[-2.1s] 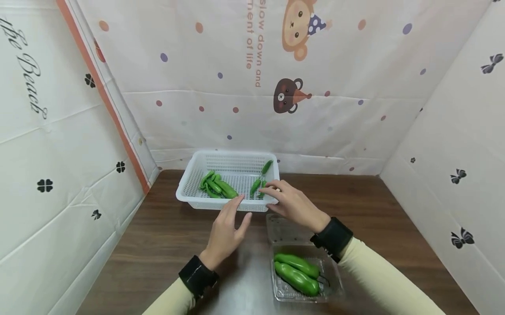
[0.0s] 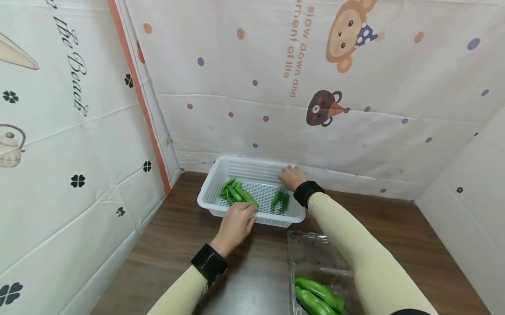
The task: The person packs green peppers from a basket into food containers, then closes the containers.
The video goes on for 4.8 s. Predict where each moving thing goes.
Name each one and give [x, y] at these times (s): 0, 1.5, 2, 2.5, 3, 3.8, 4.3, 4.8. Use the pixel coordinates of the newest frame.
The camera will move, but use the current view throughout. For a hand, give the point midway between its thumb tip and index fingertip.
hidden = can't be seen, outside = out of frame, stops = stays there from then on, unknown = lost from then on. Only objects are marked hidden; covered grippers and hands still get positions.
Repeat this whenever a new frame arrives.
short green pepper: hidden [267, 187] [264, 188] [263, 189] [262, 187] [266, 183] [274, 185] [290, 202]
right hand: [287, 180] [271, 183] [269, 186] [269, 189] [268, 187] [269, 188] [276, 190] [292, 205]

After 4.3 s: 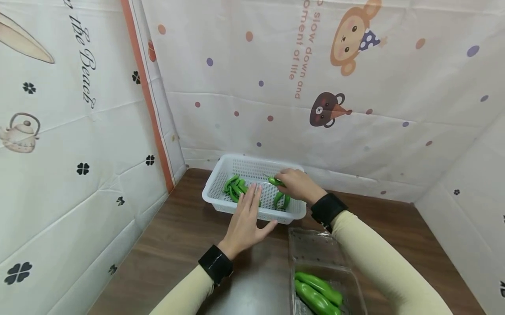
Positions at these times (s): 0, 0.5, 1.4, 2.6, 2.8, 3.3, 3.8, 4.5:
short green pepper: [277, 182] [291, 197] [320, 228] [332, 254] [335, 258] [337, 269] [335, 274] [330, 271]
right hand: [278, 188] [293, 202] [322, 234] [332, 260] [336, 263] [338, 272] [336, 279] [336, 278]

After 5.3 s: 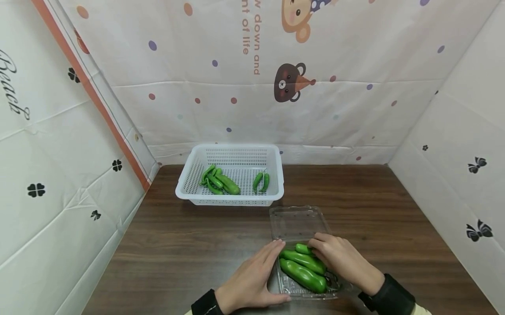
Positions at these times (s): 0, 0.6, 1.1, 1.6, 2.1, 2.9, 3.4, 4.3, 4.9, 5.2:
left hand: [290, 272] [289, 272] [279, 245] [268, 227] [251, 208] [247, 202] [245, 199] stops
right hand: [313, 255] [315, 252] [301, 239] [286, 221] [272, 193] [255, 178] [258, 180] [252, 182] [258, 184] [263, 185]

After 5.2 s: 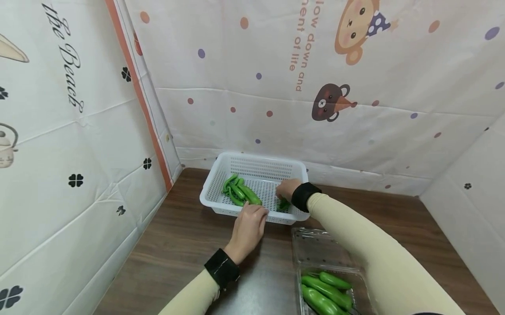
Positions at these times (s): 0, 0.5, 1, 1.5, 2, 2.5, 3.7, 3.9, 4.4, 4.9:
pair of thin green peppers: [283, 204] [284, 205] [281, 202] [278, 199] [278, 198] [286, 196] [311, 217] [315, 222] [331, 238] [341, 252]
left hand: [269, 215] [270, 215] [270, 216] [272, 217] [272, 213] [278, 215] [306, 254] [310, 261] [324, 294] [326, 303]
right hand: [289, 200] [291, 203] [290, 202] [285, 202] [283, 205] [290, 205] [313, 224] [317, 231] [333, 245] [343, 260]

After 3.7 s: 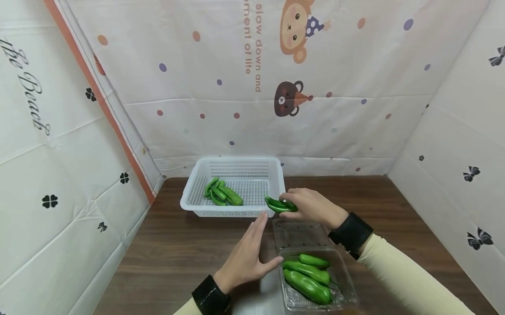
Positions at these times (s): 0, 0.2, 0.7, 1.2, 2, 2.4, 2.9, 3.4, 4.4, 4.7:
pair of thin green peppers: [281, 206] [284, 210] [299, 221] [308, 233] [314, 256] [311, 262] [304, 277] [305, 271] [304, 275] [304, 275]
left hand: [276, 239] [280, 245] [294, 272] [297, 280] stops
right hand: [282, 212] [287, 217] [301, 228] [310, 240] [315, 261] [312, 268] [307, 285] [307, 276] stops

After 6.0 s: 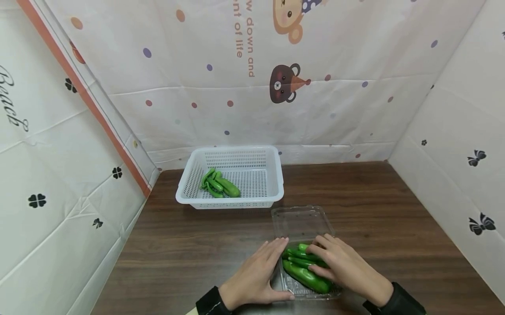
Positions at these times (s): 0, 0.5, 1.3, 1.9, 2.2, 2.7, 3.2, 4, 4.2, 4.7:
left hand: [294, 271] [282, 258] [237, 215] [203, 199] [197, 194] [199, 188] stops
right hand: [310, 265] [297, 252] [249, 192] [226, 178] [219, 180] [213, 181] [211, 187] [210, 187] [208, 186] [210, 193]

